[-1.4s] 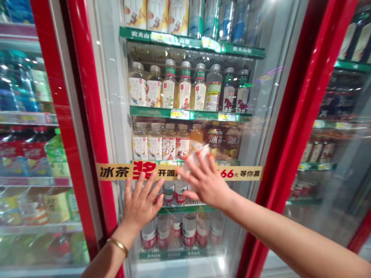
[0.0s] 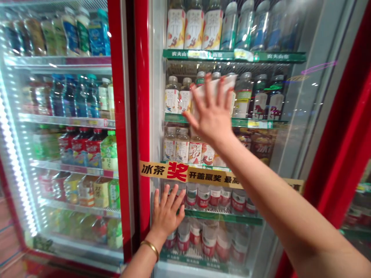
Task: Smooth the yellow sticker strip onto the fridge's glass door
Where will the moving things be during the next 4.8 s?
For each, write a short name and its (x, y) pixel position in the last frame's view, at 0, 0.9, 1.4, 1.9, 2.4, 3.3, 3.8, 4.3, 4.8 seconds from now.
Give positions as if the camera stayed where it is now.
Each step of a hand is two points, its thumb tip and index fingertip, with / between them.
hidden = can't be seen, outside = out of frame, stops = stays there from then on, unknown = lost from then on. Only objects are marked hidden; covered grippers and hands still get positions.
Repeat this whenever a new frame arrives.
white tissue: (213, 93) (301, 150) (276, 209) (258, 214) (251, 205) (288, 178) (283, 177) (277, 169) (287, 168)
right hand: (184, 117)/(191, 87) (265, 154)/(291, 135) (257, 204)/(291, 201) (226, 211)/(250, 201) (220, 207)/(238, 195) (258, 177)/(285, 163) (250, 174)/(275, 160) (242, 170)/(260, 152) (252, 167)/(274, 150)

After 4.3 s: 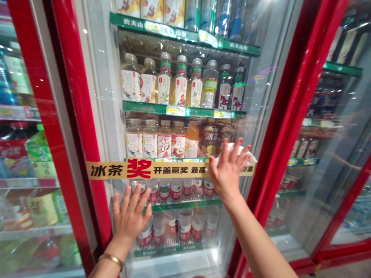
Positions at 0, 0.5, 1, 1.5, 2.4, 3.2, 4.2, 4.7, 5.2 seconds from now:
white tissue: (237, 156) (244, 154) (249, 147) (246, 137) (246, 136) (202, 176) (207, 183) (217, 182) (235, 185)
left hand: (151, 201)/(150, 190) (149, 202)/(149, 191) (149, 202)/(149, 191) (151, 202)/(149, 191) (151, 202)/(150, 191) (146, 198)/(146, 184) (151, 199)/(146, 184) (150, 199)/(146, 184) (179, 178)/(182, 160)
right hand: (208, 160)/(223, 142) (217, 156)/(234, 139) (224, 148)/(242, 131) (214, 144)/(230, 124) (211, 143)/(228, 121) (182, 196)/(173, 184) (185, 200)/(178, 188) (194, 197)/(194, 183) (208, 192)/(214, 179)

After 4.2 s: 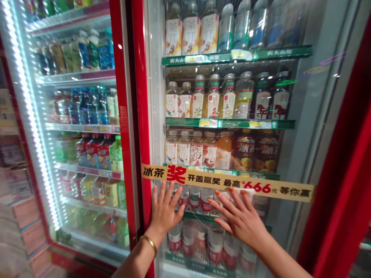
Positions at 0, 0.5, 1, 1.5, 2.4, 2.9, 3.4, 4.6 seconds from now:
white tissue: (242, 199) (254, 200) (281, 210) (291, 195) (275, 159) (265, 133) (251, 126) (305, 167)
left hand: (184, 203)/(181, 189) (183, 204)/(181, 188) (211, 188)/(214, 171) (211, 189)/(214, 171) (187, 179)/(189, 164) (179, 178)/(175, 161) stops
right hand: (217, 213)/(210, 199) (226, 212)/(226, 197) (243, 210)/(251, 197) (247, 198)/(260, 181) (238, 174)/(244, 151) (228, 154)/(229, 128) (215, 152)/(214, 126) (258, 166)/(282, 147)

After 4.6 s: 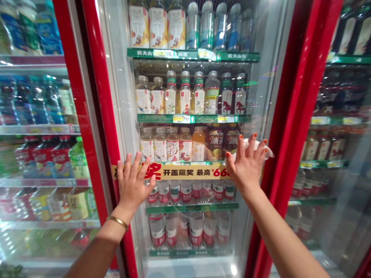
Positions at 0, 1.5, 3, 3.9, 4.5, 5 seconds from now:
white tissue: (254, 151) (246, 182) (245, 192) (202, 198) (226, 198) (231, 215)
left hand: (155, 175)/(149, 159) (168, 184)/(167, 170) (167, 184)/(167, 171) (166, 188)/(165, 175) (163, 202)/(160, 191) (162, 202)/(159, 191)
right hand: (224, 155)/(239, 137) (221, 183)/(236, 170) (228, 194)/(242, 181) (184, 213)/(175, 203) (203, 204)/(206, 190) (211, 214)/(220, 204)

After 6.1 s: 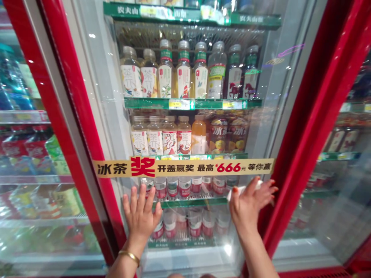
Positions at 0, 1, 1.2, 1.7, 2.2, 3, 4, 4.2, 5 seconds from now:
white tissue: (248, 192) (237, 155) (271, 109) (242, 81) (180, 160) (178, 161) (147, 131) (156, 198) (112, 110)
left hand: (157, 201)/(154, 191) (157, 200)/(153, 190) (156, 200)/(153, 191) (156, 200)/(153, 191) (157, 204)/(148, 182) (183, 184)/(183, 159) (167, 152)/(150, 123) (155, 224)/(170, 201) (142, 137)/(131, 109)
right hand: (232, 187)/(255, 178) (210, 178)/(205, 158) (238, 116)/(256, 93) (203, 96)/(217, 60) (160, 191)/(153, 165) (236, 160)/(245, 139) stops

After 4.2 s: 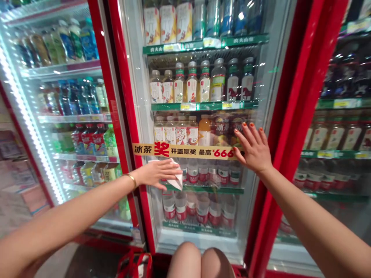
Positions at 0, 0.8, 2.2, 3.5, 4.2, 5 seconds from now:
white tissue: (169, 173) (145, 111) (179, 155) (216, 69) (198, 173) (162, 166)
left hand: (169, 190)/(180, 177) (162, 126)/(155, 110) (175, 177)/(187, 156) (221, 104)/(223, 73) (195, 193)/(205, 179) (181, 178)/(167, 165)

